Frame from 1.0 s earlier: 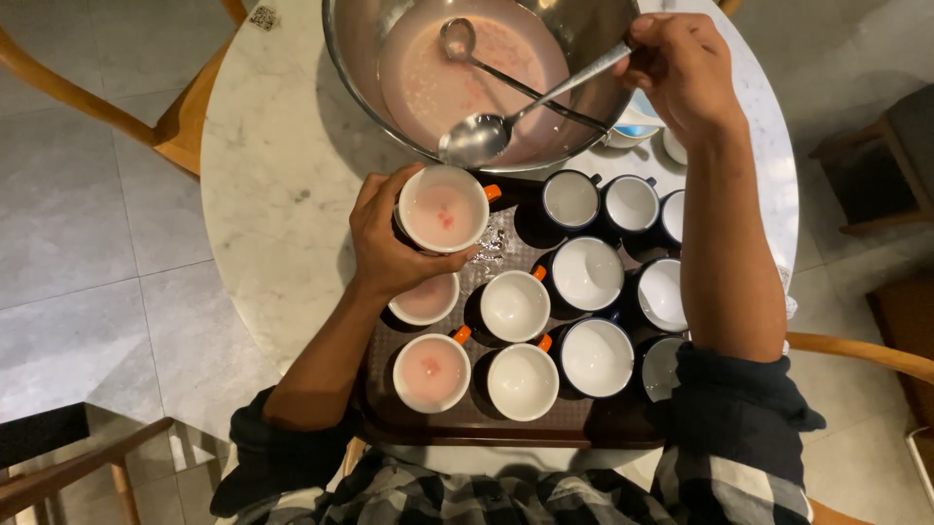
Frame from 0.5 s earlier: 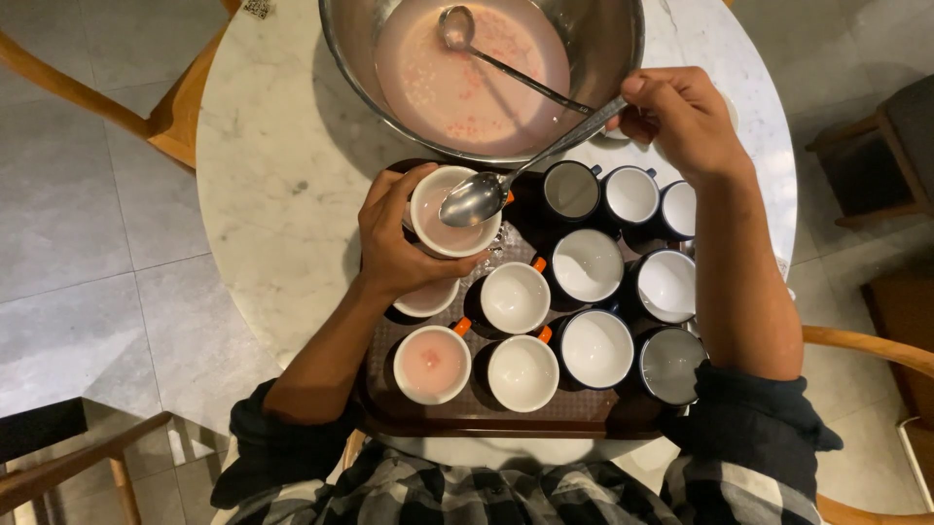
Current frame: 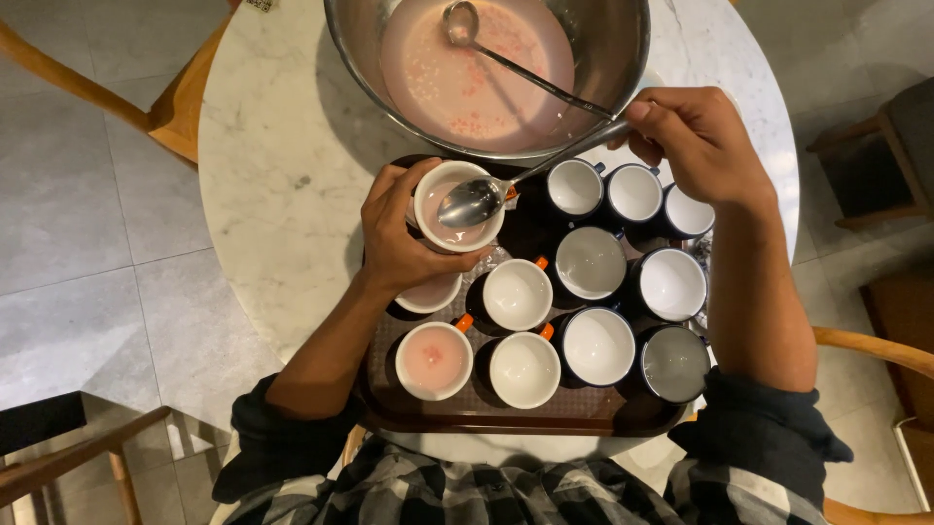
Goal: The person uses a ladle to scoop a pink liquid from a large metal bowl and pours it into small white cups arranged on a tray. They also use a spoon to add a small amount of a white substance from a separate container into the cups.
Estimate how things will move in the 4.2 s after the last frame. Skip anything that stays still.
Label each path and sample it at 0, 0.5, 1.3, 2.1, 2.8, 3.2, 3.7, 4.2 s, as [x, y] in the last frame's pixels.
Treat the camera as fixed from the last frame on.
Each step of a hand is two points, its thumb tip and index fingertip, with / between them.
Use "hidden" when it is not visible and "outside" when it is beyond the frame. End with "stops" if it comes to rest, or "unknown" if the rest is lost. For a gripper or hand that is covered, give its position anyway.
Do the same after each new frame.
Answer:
long metal spoon: [536, 168] [549, 176] [530, 41] [483, 31] [486, 61] [483, 79] [485, 95] [483, 108]
right hand: [634, 102]/[617, 147] [657, 148]/[659, 183] [611, 7]/[590, 41] [523, 5]/[520, 35] [539, 59]/[531, 72] [530, 81]/[531, 97] [526, 108]/[541, 115] [527, 123]/[530, 134]

